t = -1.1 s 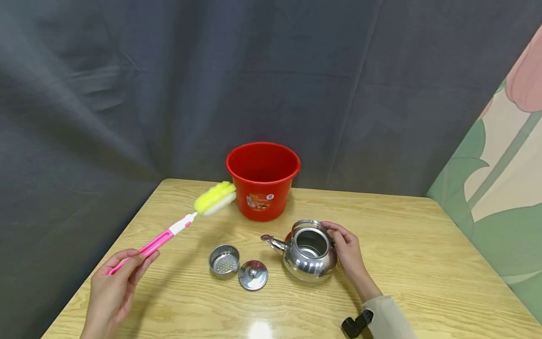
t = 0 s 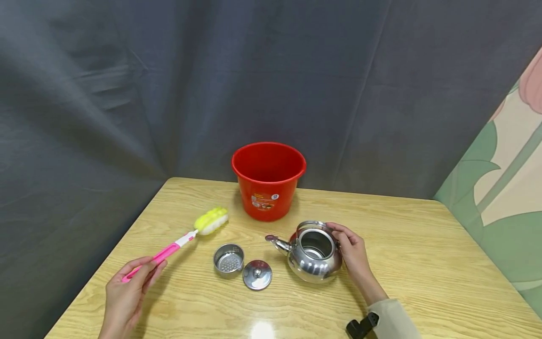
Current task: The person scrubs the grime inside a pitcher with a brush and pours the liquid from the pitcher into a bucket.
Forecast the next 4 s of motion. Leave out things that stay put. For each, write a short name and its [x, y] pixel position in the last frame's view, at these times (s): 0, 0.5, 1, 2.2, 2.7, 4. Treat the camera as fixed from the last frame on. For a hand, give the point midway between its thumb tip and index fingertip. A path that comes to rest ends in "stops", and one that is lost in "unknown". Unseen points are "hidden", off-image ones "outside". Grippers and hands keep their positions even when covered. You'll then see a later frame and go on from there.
pink-handled yellow sponge brush: [185, 239] [191, 243] [193, 248] [195, 260] [196, 261] [198, 254]
left hand: [162, 258] [173, 264] [177, 276] [185, 295] [187, 299] unknown

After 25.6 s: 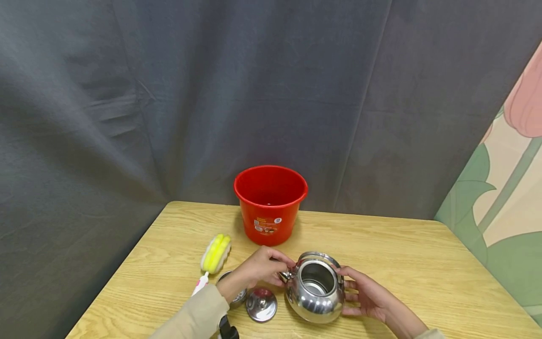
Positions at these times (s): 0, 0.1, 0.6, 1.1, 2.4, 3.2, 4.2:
left hand: [298, 268] [298, 267] [293, 267] [286, 253] [247, 284] [245, 289] [249, 279]
right hand: [345, 269] [345, 269] [341, 267] [350, 252] [343, 262] stops

